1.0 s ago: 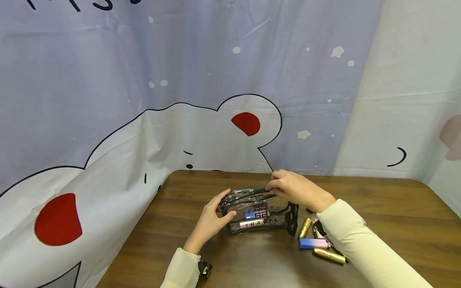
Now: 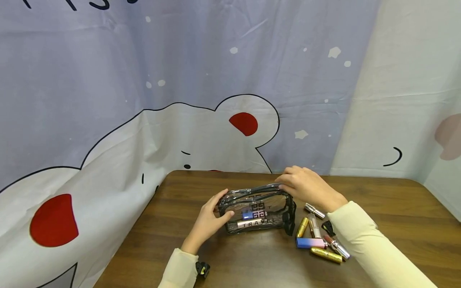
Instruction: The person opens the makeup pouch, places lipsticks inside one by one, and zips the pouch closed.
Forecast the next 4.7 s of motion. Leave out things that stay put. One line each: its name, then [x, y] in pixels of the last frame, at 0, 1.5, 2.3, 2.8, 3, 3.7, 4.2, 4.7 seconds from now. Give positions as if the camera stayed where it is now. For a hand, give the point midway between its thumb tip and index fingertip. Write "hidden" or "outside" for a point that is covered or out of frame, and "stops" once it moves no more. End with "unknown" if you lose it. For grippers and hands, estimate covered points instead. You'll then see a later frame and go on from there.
slim silver lipstick: [315, 211] [315, 211] [315, 211] [313, 210] [312, 210] [313, 209] [312, 204] [312, 197]
right hand: [276, 185] [308, 194] [306, 206] [309, 208] [309, 209] [313, 209] [311, 206] [311, 199]

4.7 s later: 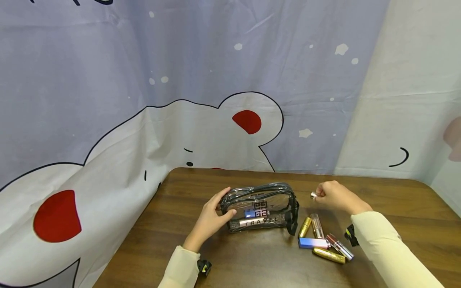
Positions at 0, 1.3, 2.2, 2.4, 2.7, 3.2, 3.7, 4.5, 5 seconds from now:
slim silver lipstick: [316, 197] [284, 179] [263, 186] [261, 187] [261, 189] [260, 188] [262, 191] [274, 217] [274, 217]
right hand: [314, 199] [283, 182] [264, 188] [261, 190] [259, 192] [259, 190] [263, 192] stops

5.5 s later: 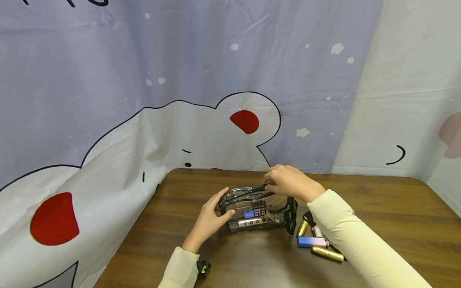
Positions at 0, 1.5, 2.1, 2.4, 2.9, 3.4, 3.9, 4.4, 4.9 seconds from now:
red lipstick with clear cap: [337, 245] [337, 245] [337, 245] [337, 245] [337, 245] [338, 244] [337, 243] [339, 240] [341, 233]
right hand: [264, 187] [310, 200] [326, 226] [334, 238] [339, 247] [339, 251] [342, 251] [344, 247] [346, 239]

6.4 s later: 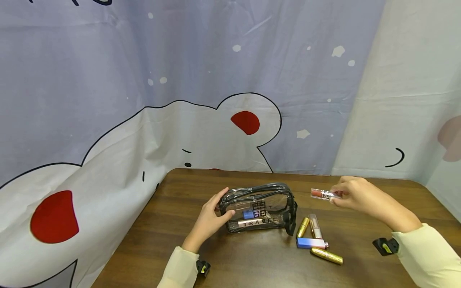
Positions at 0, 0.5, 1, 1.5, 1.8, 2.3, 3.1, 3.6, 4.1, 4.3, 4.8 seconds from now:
red lipstick with clear cap: [325, 195] [317, 190] [305, 185] [290, 182] [282, 183] [274, 183] [259, 189] [251, 193] [252, 195] [253, 195] [251, 216]
right hand: [328, 198] [320, 191] [307, 186] [293, 184] [285, 184] [278, 185] [262, 191] [256, 194] stops

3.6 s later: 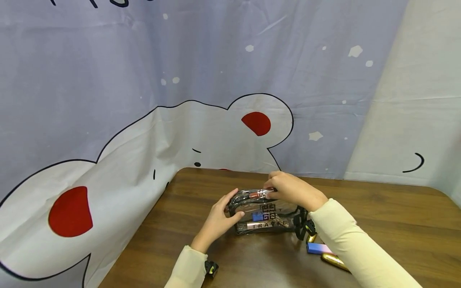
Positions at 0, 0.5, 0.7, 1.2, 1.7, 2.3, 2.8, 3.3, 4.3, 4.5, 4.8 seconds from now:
red lipstick with clear cap: [261, 194] [262, 196] [263, 197] [261, 218] stops
right hand: [266, 195] [266, 198] [263, 197] [262, 196] [266, 192] [282, 191] [302, 197] [316, 220] [323, 245] stops

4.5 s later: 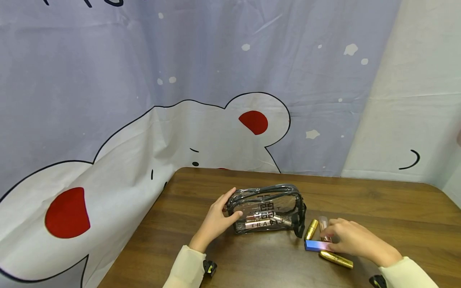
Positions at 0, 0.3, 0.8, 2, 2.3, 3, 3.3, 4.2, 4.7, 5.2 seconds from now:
blue and pink gradient lipstick: [319, 246] [320, 246] [319, 246] [320, 248] [323, 249] [325, 232] [323, 216] [311, 193] [299, 186] [285, 183]
gold bullet-shaped lipstick: [312, 230] [312, 230] [307, 228] [303, 233] stops
right hand: [320, 243] [320, 244] [320, 247] [321, 245] [325, 246] [327, 229] [326, 215] [314, 192] [302, 185] [291, 180]

